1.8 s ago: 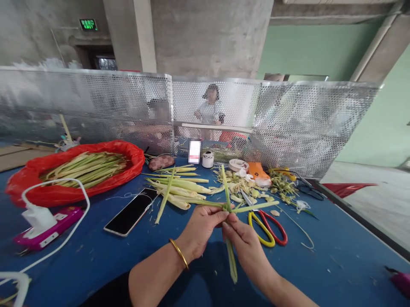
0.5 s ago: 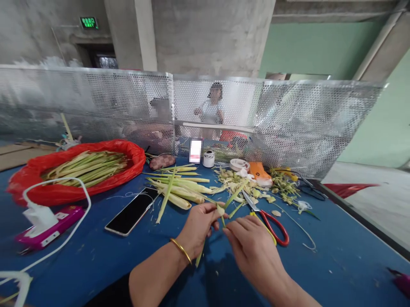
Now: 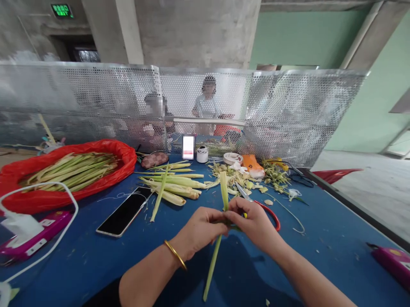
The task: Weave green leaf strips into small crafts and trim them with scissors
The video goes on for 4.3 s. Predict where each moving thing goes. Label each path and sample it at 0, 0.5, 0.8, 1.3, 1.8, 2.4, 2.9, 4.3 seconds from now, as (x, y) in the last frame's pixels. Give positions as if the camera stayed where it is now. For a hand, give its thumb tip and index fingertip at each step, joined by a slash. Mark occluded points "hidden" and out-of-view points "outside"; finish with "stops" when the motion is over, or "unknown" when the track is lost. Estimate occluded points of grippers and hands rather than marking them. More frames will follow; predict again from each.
woven green leaf strip craft: (227, 218) (228, 218) (228, 220) (227, 221) (221, 211) (224, 220) (224, 213) (215, 199)
left hand: (227, 229)/(230, 234) (230, 223)/(231, 235) (230, 228)/(230, 240) (237, 231)/(227, 248) (224, 201)/(230, 213) (237, 218)/(235, 227) (227, 206)/(232, 213) (215, 194)/(219, 198)
right hand: (225, 211)/(229, 217) (226, 208)/(231, 220) (225, 211)/(230, 221) (225, 213)/(227, 220) (229, 201)/(225, 201) (229, 202)/(229, 212) (230, 199)/(227, 205) (231, 208)/(229, 204)

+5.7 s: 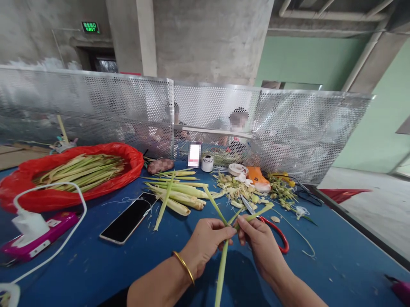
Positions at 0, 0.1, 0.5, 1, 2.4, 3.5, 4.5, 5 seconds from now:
woven green leaf strip craft: (229, 227) (230, 229) (230, 232) (235, 236) (228, 225) (220, 229) (230, 228) (223, 219)
left hand: (240, 227)/(233, 240) (240, 230)/(236, 243) (237, 226)/(234, 246) (246, 254)/(245, 270) (232, 223)/(232, 227) (222, 209)/(228, 222) (229, 217)/(234, 227) (226, 217)/(225, 218)
right hand: (235, 216)/(239, 232) (236, 215)/(239, 230) (245, 210)/(248, 201) (232, 228)/(236, 238) (234, 218)/(237, 234) (228, 250)/(221, 251) (233, 219)/(238, 229) (232, 224)/(233, 237)

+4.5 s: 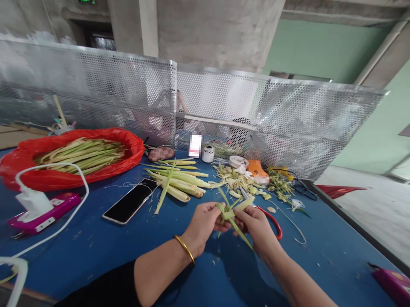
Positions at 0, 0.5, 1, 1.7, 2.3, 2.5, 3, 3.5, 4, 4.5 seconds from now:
woven green leaf strip craft: (228, 215) (221, 207) (228, 210) (223, 208) (225, 209) (226, 211) (227, 210) (228, 211) (228, 212) (231, 220)
left hand: (228, 204)/(232, 214) (225, 204)/(224, 205) (229, 215)/(233, 217) (228, 209)/(228, 207) (228, 208)/(228, 209) (231, 211)/(230, 213) (230, 215)/(230, 210) (229, 215)/(230, 213) (229, 215)/(230, 211) (230, 223)/(236, 221)
right hand: (232, 207)/(236, 216) (230, 211)/(230, 223) (236, 213)/(230, 217) (237, 212)/(234, 207) (241, 219)/(234, 211) (237, 220)/(233, 218) (237, 208)/(240, 220) (237, 217)/(239, 226) (239, 216)/(242, 226) (234, 213)/(230, 212)

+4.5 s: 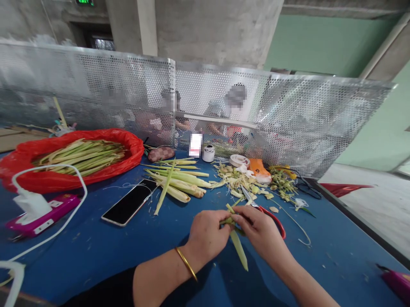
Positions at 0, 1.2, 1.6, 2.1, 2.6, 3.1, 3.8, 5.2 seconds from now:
woven green leaf strip craft: (231, 221) (244, 245) (230, 220) (221, 206) (225, 204) (224, 200) (221, 201) (234, 230)
left hand: (231, 223)/(236, 222) (249, 251)/(234, 257) (240, 221)/(234, 229) (230, 200)/(224, 207) (232, 203)/(230, 209) (229, 202)/(225, 204) (228, 201)/(224, 203) (240, 216)/(245, 237)
right hand: (235, 214)/(230, 212) (247, 201)/(247, 209) (240, 203)/(243, 214) (214, 229)/(213, 231) (219, 221)/(219, 244) (233, 218)/(233, 220) (230, 217)/(230, 230) (247, 199)/(245, 196)

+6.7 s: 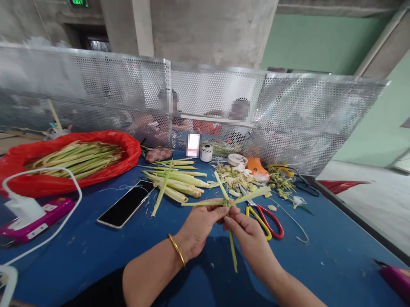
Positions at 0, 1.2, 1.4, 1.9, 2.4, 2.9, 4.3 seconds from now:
woven green leaf strip craft: (228, 204) (224, 208) (224, 208) (225, 207) (223, 214) (231, 227) (221, 204)
left hand: (235, 208)/(235, 203) (229, 209)/(227, 204) (226, 208)/(227, 205) (227, 198)/(227, 208) (234, 216)/(227, 215) (243, 229)/(235, 244) (227, 204)/(223, 200)
right hand: (223, 216)/(225, 231) (231, 221)/(232, 236) (229, 223)/(230, 239) (249, 203)/(243, 202) (235, 217)/(236, 230) (230, 212)/(236, 224) (238, 207)/(235, 214)

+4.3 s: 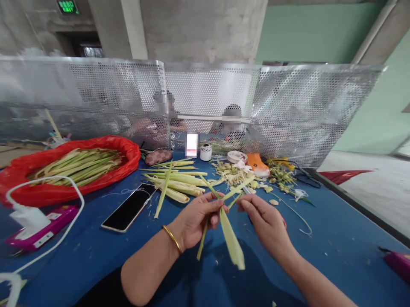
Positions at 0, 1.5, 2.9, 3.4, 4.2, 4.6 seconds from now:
woven green leaf strip craft: (221, 202) (229, 211) (222, 201) (220, 203) (220, 202) (216, 198)
left hand: (227, 202)/(224, 198) (230, 202)/(239, 208) (228, 201)/(227, 198) (225, 203)/(225, 199) (222, 198)/(221, 192) (219, 193)/(221, 196)
right hand: (239, 204)/(236, 211) (233, 207)/(231, 208) (221, 219)/(224, 239) (220, 224)/(225, 241) (231, 211)/(235, 224) (253, 195)/(241, 201)

